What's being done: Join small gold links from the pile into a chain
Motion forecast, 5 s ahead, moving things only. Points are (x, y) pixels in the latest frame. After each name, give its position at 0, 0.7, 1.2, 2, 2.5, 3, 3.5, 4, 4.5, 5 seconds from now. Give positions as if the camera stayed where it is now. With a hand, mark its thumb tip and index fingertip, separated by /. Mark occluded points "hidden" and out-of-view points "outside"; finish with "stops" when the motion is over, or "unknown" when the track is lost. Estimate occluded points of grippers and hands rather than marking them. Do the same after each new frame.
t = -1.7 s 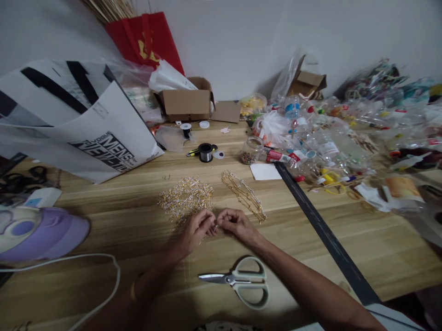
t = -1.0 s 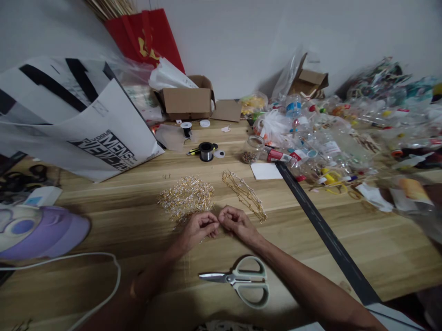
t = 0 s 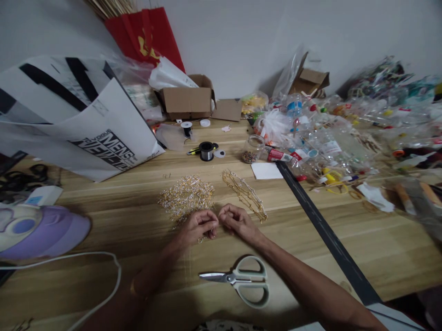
left hand: (220, 223)/(216, 225) (219, 221)/(213, 225) (217, 225)/(216, 230) (216, 227)/(215, 233) (219, 227)/(215, 234) (217, 221)/(216, 228) (218, 222)/(217, 229) (215, 220)/(213, 227) stops
right hand: (220, 216)/(222, 221) (219, 219)/(222, 223) (218, 225)/(219, 227) (217, 227)/(217, 229) (217, 228)/(216, 229) (225, 220)/(218, 216) (222, 222)/(218, 221) (220, 227)/(217, 225) stops

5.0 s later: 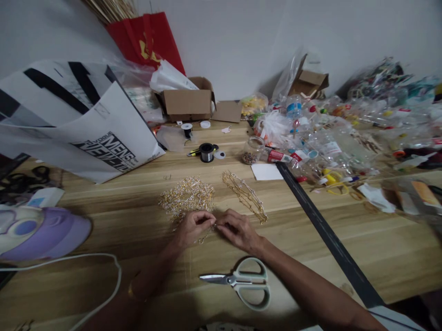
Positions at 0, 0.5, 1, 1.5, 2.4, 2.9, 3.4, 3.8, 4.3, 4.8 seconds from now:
right hand: (219, 228)/(217, 228) (222, 222)/(222, 226) (223, 219)/(224, 223) (221, 222)/(221, 226) (218, 231)/(215, 232) (218, 232)/(215, 231) (221, 227)/(220, 230) (220, 227)/(220, 230) (222, 218)/(221, 220) (221, 216)/(221, 220)

